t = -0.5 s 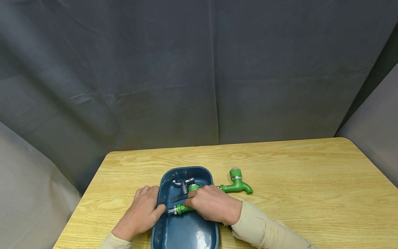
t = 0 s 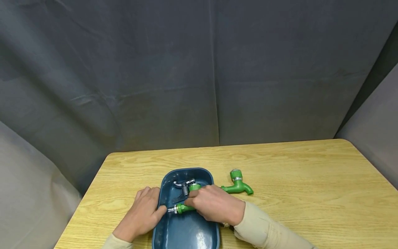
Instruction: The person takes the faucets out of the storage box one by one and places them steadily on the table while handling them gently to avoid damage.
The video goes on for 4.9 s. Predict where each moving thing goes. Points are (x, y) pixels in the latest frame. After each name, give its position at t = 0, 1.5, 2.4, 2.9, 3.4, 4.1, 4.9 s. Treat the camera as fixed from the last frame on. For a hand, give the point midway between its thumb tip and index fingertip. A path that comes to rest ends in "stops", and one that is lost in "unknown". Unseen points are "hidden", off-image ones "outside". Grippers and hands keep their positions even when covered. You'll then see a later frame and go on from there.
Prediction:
green faucet with round knob: (193, 203) (192, 208) (193, 212) (193, 213) (194, 212) (196, 212) (199, 211)
right hand: (197, 204) (194, 210) (196, 215) (196, 216) (197, 215) (200, 216) (203, 217)

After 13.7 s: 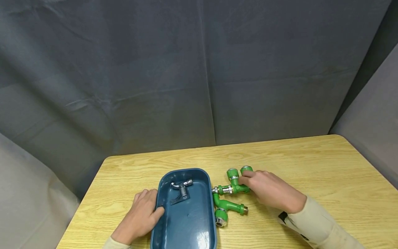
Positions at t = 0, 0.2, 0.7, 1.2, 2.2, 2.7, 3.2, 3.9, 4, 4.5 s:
green faucet with round knob: (246, 184) (247, 185) (249, 186) (250, 187) (251, 189) (251, 190) (251, 190) (253, 193) stops
right hand: (250, 184) (252, 185) (252, 187) (254, 188) (255, 189) (256, 191) (256, 190) (258, 193) stops

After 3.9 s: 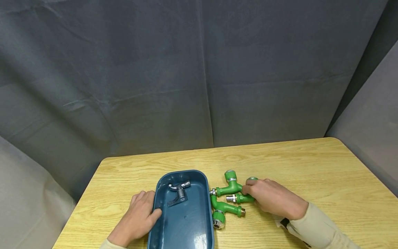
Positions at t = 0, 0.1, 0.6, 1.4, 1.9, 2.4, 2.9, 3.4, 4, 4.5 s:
right hand: (255, 194) (255, 195) (258, 195) (257, 195) (254, 197) (253, 195) (251, 193) (249, 194) (243, 193) (231, 193)

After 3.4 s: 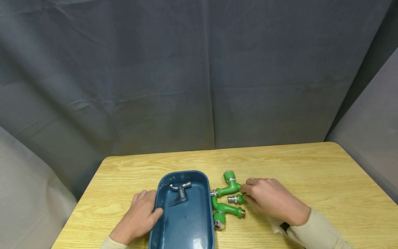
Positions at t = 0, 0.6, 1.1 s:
right hand: (249, 195) (243, 194) (232, 194)

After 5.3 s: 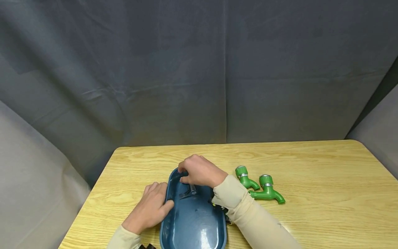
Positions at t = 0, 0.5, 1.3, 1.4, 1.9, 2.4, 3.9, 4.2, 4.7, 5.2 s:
right hand: (186, 175) (190, 182) (195, 191) (195, 192) (196, 193) (197, 193) (198, 195) (197, 193) stops

